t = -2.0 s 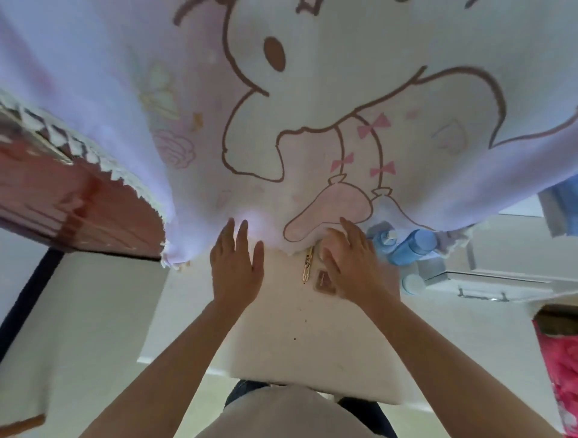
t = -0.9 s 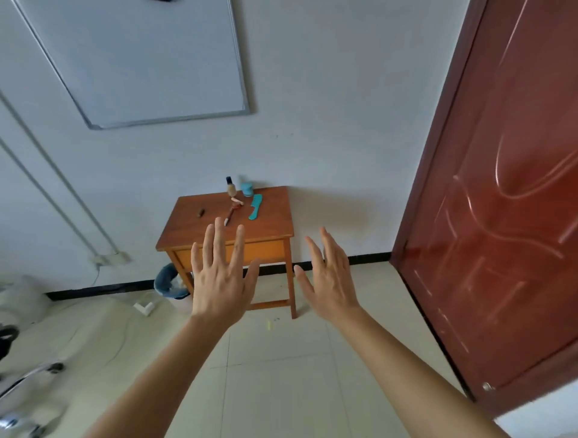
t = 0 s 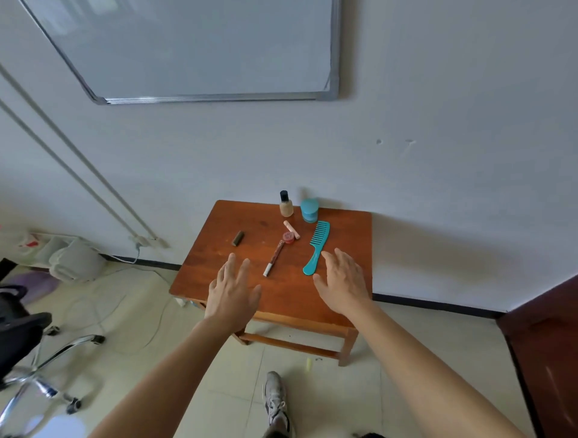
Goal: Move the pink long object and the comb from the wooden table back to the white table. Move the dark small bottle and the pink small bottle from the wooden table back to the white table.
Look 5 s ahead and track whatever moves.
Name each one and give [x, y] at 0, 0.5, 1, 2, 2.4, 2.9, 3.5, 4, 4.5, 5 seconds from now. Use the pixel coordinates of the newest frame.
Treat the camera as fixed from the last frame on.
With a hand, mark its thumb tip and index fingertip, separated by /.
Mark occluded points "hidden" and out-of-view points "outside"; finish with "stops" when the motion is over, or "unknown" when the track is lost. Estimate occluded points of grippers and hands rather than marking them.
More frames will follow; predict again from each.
long dark pink lip gloss with white end: [274, 258] [274, 258] [276, 253] outside hidden hidden hidden hidden hidden hidden
left hand: [260, 284]/[248, 259] [278, 253]/[266, 249] [273, 256]/[267, 256] outside unknown
right hand: [314, 273]/[325, 249] [302, 251]/[320, 246] [307, 261]/[320, 262] unknown

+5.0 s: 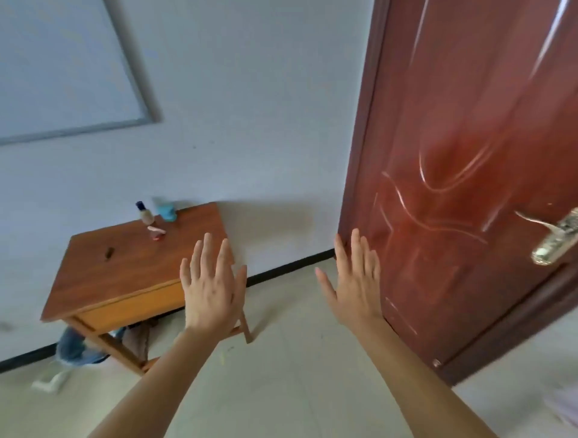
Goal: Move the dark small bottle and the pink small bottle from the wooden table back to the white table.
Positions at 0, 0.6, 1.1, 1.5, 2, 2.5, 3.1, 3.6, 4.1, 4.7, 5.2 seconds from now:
small dark lipstick tube: [109, 254] [109, 254] [111, 251] [111, 249] [113, 247] [139, 259] [209, 292] outside outside outside outside
small pale pink tube: [156, 229] [156, 229] [156, 229] [156, 229] [159, 239] [182, 241] [271, 387] outside hidden hidden outside
left hand: [240, 268]/[225, 244] [125, 236]/[110, 229] [113, 215]/[101, 210] [111, 239]/[104, 232] [118, 248]/[120, 245] [140, 240]/[143, 237] [215, 298]/[223, 290] outside unknown
right hand: [321, 269]/[341, 239] [180, 228]/[188, 209] [149, 210]/[153, 196] [145, 234]/[144, 217] [156, 246]/[158, 241] [176, 244]/[178, 243] [240, 411]/[240, 407] outside unknown

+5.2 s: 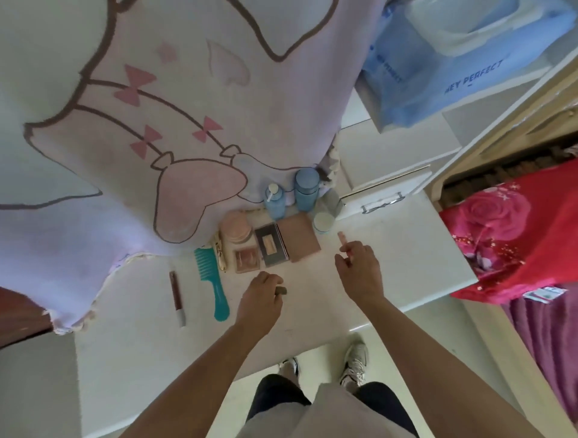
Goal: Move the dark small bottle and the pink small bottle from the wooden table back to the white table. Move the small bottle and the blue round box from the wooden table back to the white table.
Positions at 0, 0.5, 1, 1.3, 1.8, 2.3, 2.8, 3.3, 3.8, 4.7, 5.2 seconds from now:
small dark lipstick tube: [279, 290] [279, 277] [276, 271] [273, 275] stops
left hand: [277, 290]/[281, 280] [272, 286]/[272, 282] [272, 282]/[270, 275] [252, 274]/[247, 258] outside/[86, 435] unknown
right hand: [340, 257]/[343, 251] [329, 236]/[334, 236] [326, 259]/[338, 241] [339, 245]/[348, 223] [243, 323]/[241, 283] outside unknown

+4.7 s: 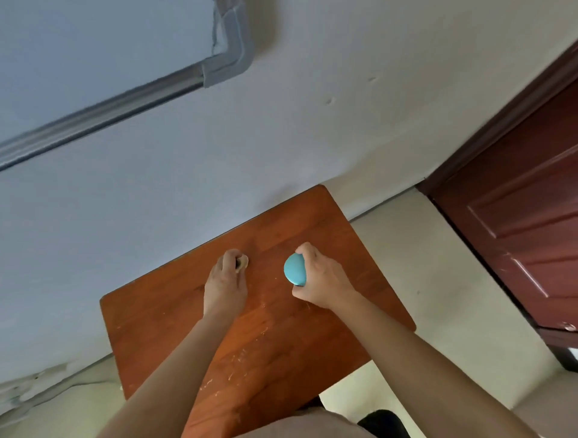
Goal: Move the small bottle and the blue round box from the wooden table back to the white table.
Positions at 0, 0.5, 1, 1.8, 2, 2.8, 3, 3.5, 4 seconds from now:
beige foundation bottle with black cap: [240, 263] [452, 316] hidden hidden hidden outside outside outside outside
round blue jar: [297, 269] outside hidden hidden hidden outside outside outside outside
left hand: [243, 270]/[239, 256] [464, 333]/[473, 302] unknown
right hand: [292, 290]/[297, 254] [560, 408]/outside unknown

